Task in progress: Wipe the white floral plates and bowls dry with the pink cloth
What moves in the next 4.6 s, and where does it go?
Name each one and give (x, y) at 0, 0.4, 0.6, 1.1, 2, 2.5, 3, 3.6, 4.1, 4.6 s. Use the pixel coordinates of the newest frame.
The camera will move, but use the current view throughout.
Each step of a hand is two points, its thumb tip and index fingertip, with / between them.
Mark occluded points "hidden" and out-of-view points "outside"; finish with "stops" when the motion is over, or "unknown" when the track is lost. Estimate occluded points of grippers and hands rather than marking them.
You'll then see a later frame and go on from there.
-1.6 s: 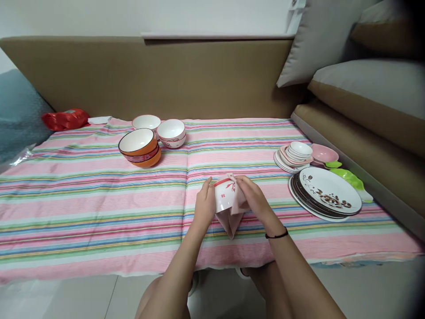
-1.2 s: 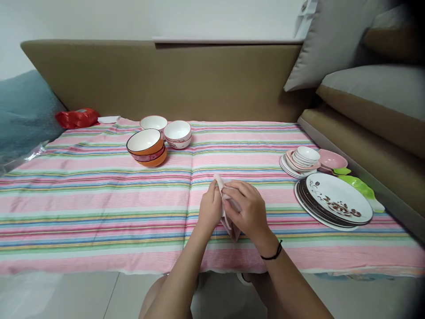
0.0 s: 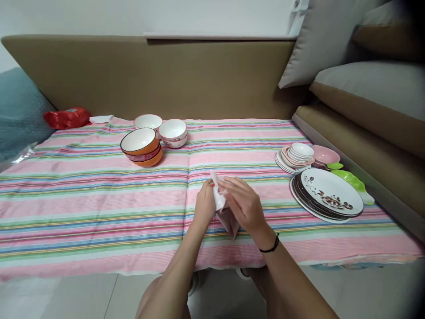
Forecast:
white floral bowl: (224, 196) (225, 195) (225, 196) (226, 189) (215, 183) (228, 187) (217, 183) (226, 191) (277, 188) (250, 190)
pink cloth: (228, 213) (231, 202) (229, 205) (236, 209) (229, 197) (228, 198) (227, 199) (236, 218) (252, 214) (269, 209)
left hand: (211, 186)/(217, 181) (211, 185)/(219, 184) (211, 183)/(220, 187) (228, 198)/(218, 174) (204, 185)/(218, 182) (207, 185)/(220, 184) unknown
right hand: (225, 195)/(213, 190) (245, 184)/(236, 178) (228, 192)/(222, 182) (241, 175)/(230, 177) (232, 189)/(238, 163) unknown

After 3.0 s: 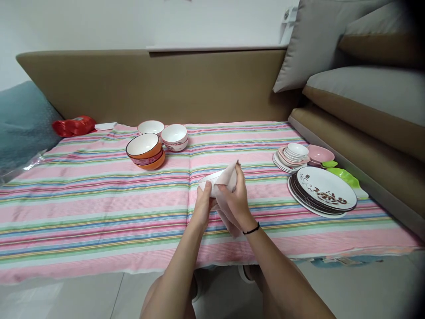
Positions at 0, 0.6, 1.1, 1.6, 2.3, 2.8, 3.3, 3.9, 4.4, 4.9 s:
white floral bowl: (218, 183) (226, 190) (272, 184) (249, 188) (213, 188) (214, 190) (218, 187) (218, 187) (215, 189) (217, 186)
pink cloth: (227, 197) (236, 215) (251, 210) (267, 205) (242, 201) (225, 198) (225, 199) (227, 200) (224, 199) (233, 204)
right hand: (219, 183)/(234, 162) (247, 175)/(226, 180) unknown

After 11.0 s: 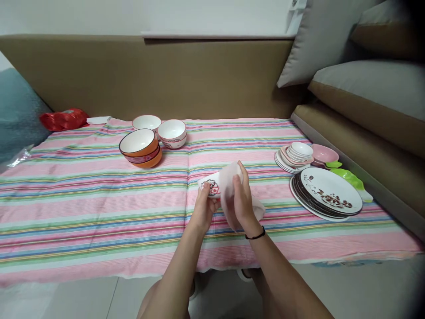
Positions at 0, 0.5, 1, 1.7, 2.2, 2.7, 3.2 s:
white floral bowl: (218, 185) (221, 183) (219, 184) (215, 179) (210, 181) (213, 186) (233, 179)
pink cloth: (230, 195) (235, 188) (229, 191) (232, 186) (227, 188) (224, 190) (239, 202)
left hand: (209, 180)/(215, 177) (232, 196)/(204, 168) (202, 179)/(219, 174) (194, 177)/(217, 175) (190, 178)/(212, 177) (198, 180)/(207, 179) (210, 188)/(211, 174)
right hand: (237, 174)/(240, 161) (248, 171)/(237, 163) (241, 175)/(241, 158) (239, 175)/(239, 160) (226, 189)/(233, 160) (218, 197)/(234, 161) (258, 172)/(227, 166)

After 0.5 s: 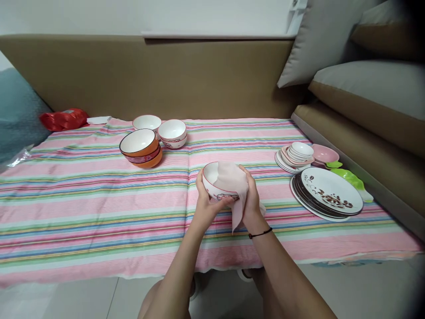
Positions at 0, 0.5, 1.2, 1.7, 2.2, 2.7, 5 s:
white floral bowl: (222, 183) (220, 184) (216, 179) (211, 181) (214, 186) (234, 179) hidden
pink cloth: (236, 188) (230, 191) (233, 186) (228, 188) (225, 190) (240, 202) hidden
left hand: (234, 196)/(205, 168) (203, 179)/(220, 174) (195, 177)/(218, 175) (191, 178)/(213, 177) (199, 180)/(208, 179) (211, 187)/(212, 174) unknown
right hand: (249, 171)/(238, 163) (243, 175)/(242, 158) (240, 175)/(240, 160) (227, 189)/(234, 160) (219, 197)/(235, 161) (259, 172)/(228, 166) unknown

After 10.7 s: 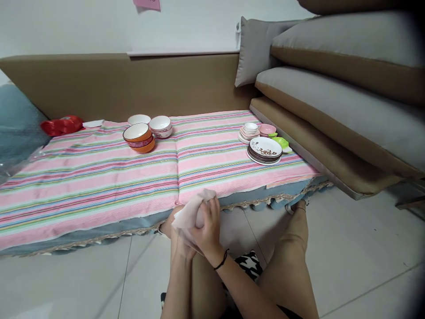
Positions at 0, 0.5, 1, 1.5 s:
white floral bowl: (193, 219) (197, 217) (199, 218) (204, 212)
pink cloth: (191, 214) (193, 211) (196, 214) (217, 219)
right hand: (190, 219)/(196, 201) (194, 217)/(195, 201) (198, 213)/(201, 202) (227, 195)/(216, 196)

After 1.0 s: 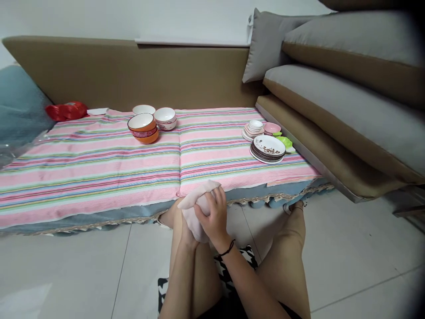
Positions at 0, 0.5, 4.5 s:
pink cloth: (197, 205) (217, 210) (212, 211)
right hand: (198, 204)/(202, 193) (228, 188)/(217, 189) (226, 196)/(230, 181)

